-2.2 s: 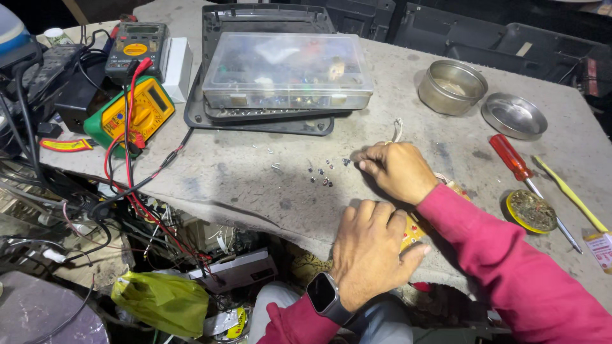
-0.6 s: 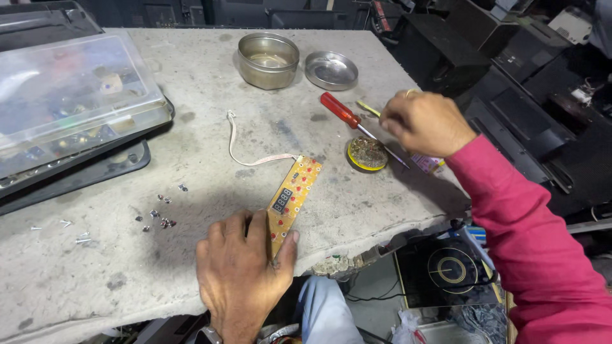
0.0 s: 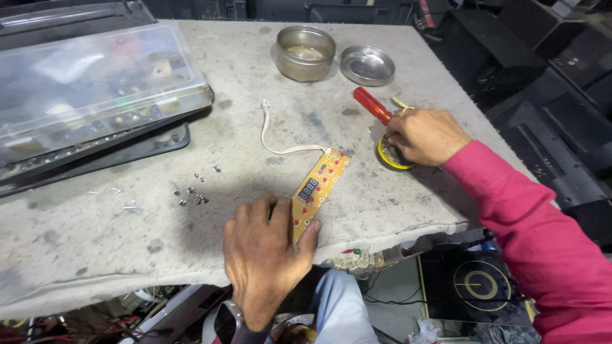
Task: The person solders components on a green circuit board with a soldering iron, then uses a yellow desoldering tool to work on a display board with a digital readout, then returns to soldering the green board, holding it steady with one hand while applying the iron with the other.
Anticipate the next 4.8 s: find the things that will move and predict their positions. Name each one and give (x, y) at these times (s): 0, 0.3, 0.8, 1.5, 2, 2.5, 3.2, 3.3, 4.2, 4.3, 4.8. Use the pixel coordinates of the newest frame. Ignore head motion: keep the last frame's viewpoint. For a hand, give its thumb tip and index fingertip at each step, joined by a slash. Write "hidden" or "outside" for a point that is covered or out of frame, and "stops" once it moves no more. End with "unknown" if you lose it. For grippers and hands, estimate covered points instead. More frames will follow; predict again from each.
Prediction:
yellow and green display circuit board with ribbon cable: (314, 194) (314, 194) (314, 194) (305, 212) (303, 214) (307, 196) (296, 215) (295, 216) (316, 191) (318, 191) (326, 182)
left hand: (315, 226)/(288, 202) (310, 248)/(269, 196) (295, 260)/(238, 213) (294, 255)/(242, 211) (291, 255)/(243, 213) (289, 255)/(245, 219) (288, 254)/(242, 219) (288, 255)/(243, 220) (309, 263)/(271, 213) (284, 244)/(283, 203) (295, 207)/(314, 178)
right hand: (394, 142)/(394, 137) (409, 129)/(412, 124) (324, 212)/(322, 206) (300, 220)/(296, 211) (295, 222)/(289, 214) (308, 217)/(291, 204) (292, 218)/(295, 207) (294, 221)/(289, 211) (323, 217)/(316, 205) (325, 216)/(321, 205) (334, 199)/(336, 191)

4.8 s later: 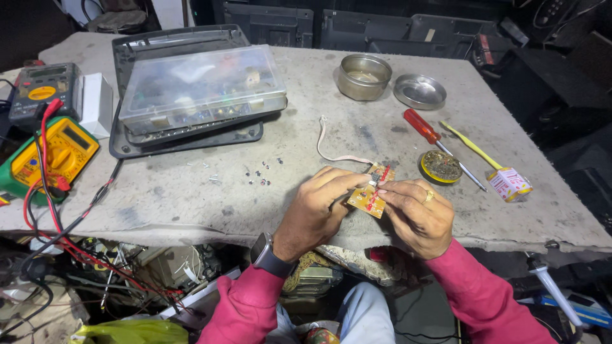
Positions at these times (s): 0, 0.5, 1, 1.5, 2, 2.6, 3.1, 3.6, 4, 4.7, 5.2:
yellow and green display circuit board with ribbon cable: (373, 189) (391, 184) (383, 203) (365, 231) (362, 231) (357, 233) (365, 233) stops
soldering iron with pale blue handle: (542, 275) (542, 275) (542, 275) (542, 275) outside (520, 171) (501, 177) (451, 205) (449, 204) (450, 203) (444, 202)
left hand: (345, 200)/(366, 176) (376, 186)/(391, 174) (406, 170)/(414, 159) (373, 200)/(374, 195) (369, 197)/(373, 195) (365, 199)/(368, 200) (370, 198)/(372, 199) (374, 197)/(377, 196) stops
right hand: (380, 201)/(383, 192) (400, 187)/(403, 181) (407, 182)/(405, 175) (555, 295)/(517, 299) outside (523, 178)/(532, 178) (519, 196)/(526, 193) (476, 221)/(485, 220) (475, 219)/(483, 220) (477, 220)/(484, 220) (471, 216)/(478, 216)

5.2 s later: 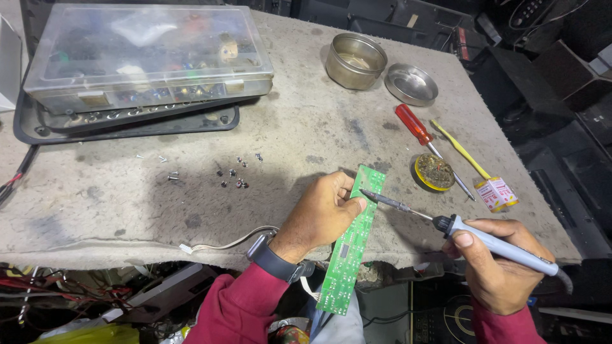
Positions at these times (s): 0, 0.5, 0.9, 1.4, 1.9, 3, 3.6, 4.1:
right hand: (463, 231)/(469, 230) (464, 230)/(470, 229) (466, 226)/(471, 227) (468, 215)/(472, 220) (471, 219)/(471, 222) (464, 240)/(460, 242) (476, 241)/(468, 243) (471, 240)/(463, 244)

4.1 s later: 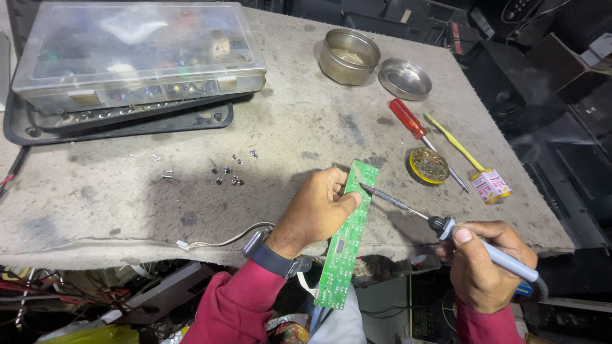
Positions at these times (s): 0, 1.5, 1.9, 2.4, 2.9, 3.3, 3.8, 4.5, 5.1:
yellow and green display circuit board with ribbon cable: (347, 234) (346, 234) (345, 234) (344, 234) (341, 229) (412, 138) (331, 197) (320, 211) (327, 209)
soldering iron with pale blue handle: (447, 228) (444, 236) (479, 243) (483, 251) (549, 279) outside outside outside (522, 282)
left hand: (359, 197)/(360, 190) (358, 197)/(358, 190) (356, 197)/(356, 190) (355, 198)/(356, 190) (354, 193)/(355, 183) (396, 168)/(409, 144) (377, 222)/(379, 205) (364, 258)/(366, 233) (359, 264)/(367, 240)
right hand: (466, 231)/(458, 235) (458, 235)/(457, 233) (488, 243)/(480, 243) (484, 248)/(478, 248) (509, 251)/(504, 247) (568, 279)/(556, 274) (581, 319)/(575, 318) outside (478, 275)/(468, 279)

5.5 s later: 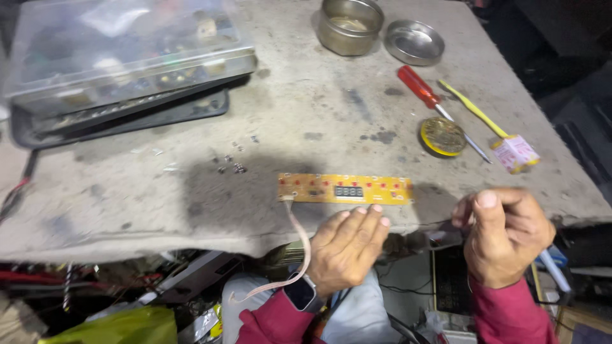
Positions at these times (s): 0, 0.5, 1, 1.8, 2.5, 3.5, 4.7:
left hand: (375, 240)/(383, 220) (373, 237)/(374, 228) (377, 234)/(383, 213) (377, 234)/(383, 213) (372, 236)/(382, 213) (380, 246)/(372, 224) (286, 196)/(277, 172)
right hand: (488, 197)/(479, 208) (252, 170)/(258, 156) (350, 129)/(359, 126) (360, 134)/(358, 127) (356, 137)/(357, 130) (440, 119)/(445, 114) (315, 187)/(309, 179)

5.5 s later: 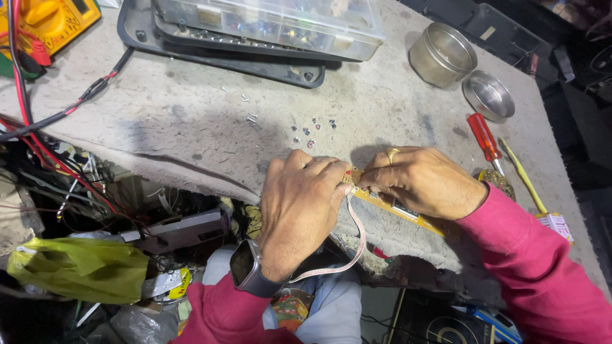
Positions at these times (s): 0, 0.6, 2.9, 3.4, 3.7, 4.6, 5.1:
yellow and green display circuit board with ribbon cable: (394, 205) (392, 190) (406, 172) stops
soldering iron with pale blue handle: hidden hidden (527, 311) (441, 240) (442, 237) (430, 241) (430, 243)
left hand: (347, 191)/(345, 165) (341, 197)/(361, 160) (365, 171)/(364, 173) (366, 174)/(357, 174) (367, 175)/(354, 174) (369, 175)/(359, 175) (368, 176)/(359, 176)
right hand: (379, 195)/(360, 182) (409, 209)/(408, 187) (536, 299)/(544, 293) (443, 244)/(453, 238) (452, 243)/(456, 238) (425, 248)/(446, 244) (424, 250)/(445, 243)

